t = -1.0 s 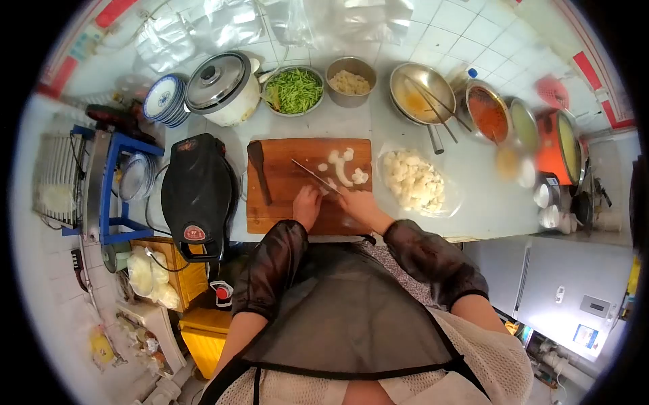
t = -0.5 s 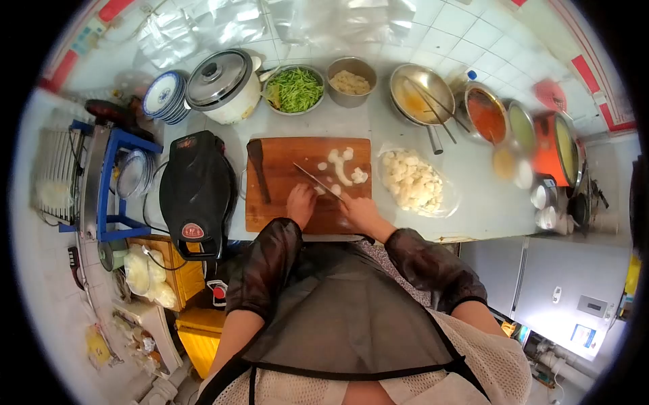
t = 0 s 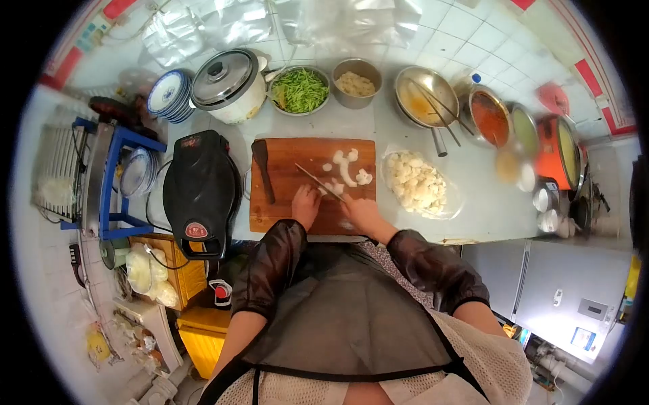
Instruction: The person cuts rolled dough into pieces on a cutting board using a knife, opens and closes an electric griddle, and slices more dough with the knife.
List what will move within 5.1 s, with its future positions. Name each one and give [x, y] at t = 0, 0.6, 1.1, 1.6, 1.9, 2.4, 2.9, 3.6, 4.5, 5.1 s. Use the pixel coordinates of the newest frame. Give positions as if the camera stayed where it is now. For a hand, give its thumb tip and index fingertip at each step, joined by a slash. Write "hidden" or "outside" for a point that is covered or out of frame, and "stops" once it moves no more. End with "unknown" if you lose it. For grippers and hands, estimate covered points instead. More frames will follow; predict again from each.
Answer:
cleaver with red handle: [321, 182] [303, 173] [297, 173] [299, 171] [308, 183] [301, 184] [310, 189] [289, 179] [360, 177] [453, 198]
bunch of cut white dough pieces: [345, 172] [345, 172] [345, 172] [345, 172] [345, 172] [345, 172] [345, 172] [345, 172] [348, 160] [441, 176]
left hand: [318, 197]/[317, 193] [316, 197]/[314, 194] [314, 197]/[313, 193] [312, 198]/[310, 196] [311, 198]/[310, 194] [310, 198]/[309, 196] [308, 200]/[307, 197] [302, 204]/[302, 201] [357, 173]/[347, 153] [435, 183]/[433, 169]
right hand: [338, 203]/[341, 197] [322, 194]/[325, 191] [318, 192]/[322, 189] [320, 192]/[322, 190] [329, 202]/[333, 201] [323, 203]/[324, 197] [328, 208]/[332, 204] [310, 200]/[314, 197] [359, 199]/[357, 206] [442, 212]/[440, 220]

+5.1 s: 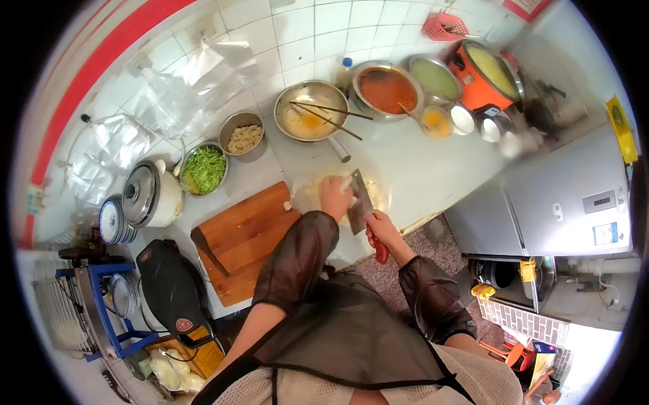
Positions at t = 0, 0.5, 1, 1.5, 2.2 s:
cleaver with red handle: [360, 204] [397, 200] [302, 203] [240, 214] [239, 198]
left hand: [352, 190]/[344, 178] [293, 207]/[285, 201] [289, 218]/[283, 213] [263, 259]/[261, 257] [314, 217]/[311, 211]
right hand: [365, 218]/[368, 226] [408, 220]/[408, 225] [329, 225]/[328, 216] [271, 222]/[257, 216] [340, 245]/[332, 241]

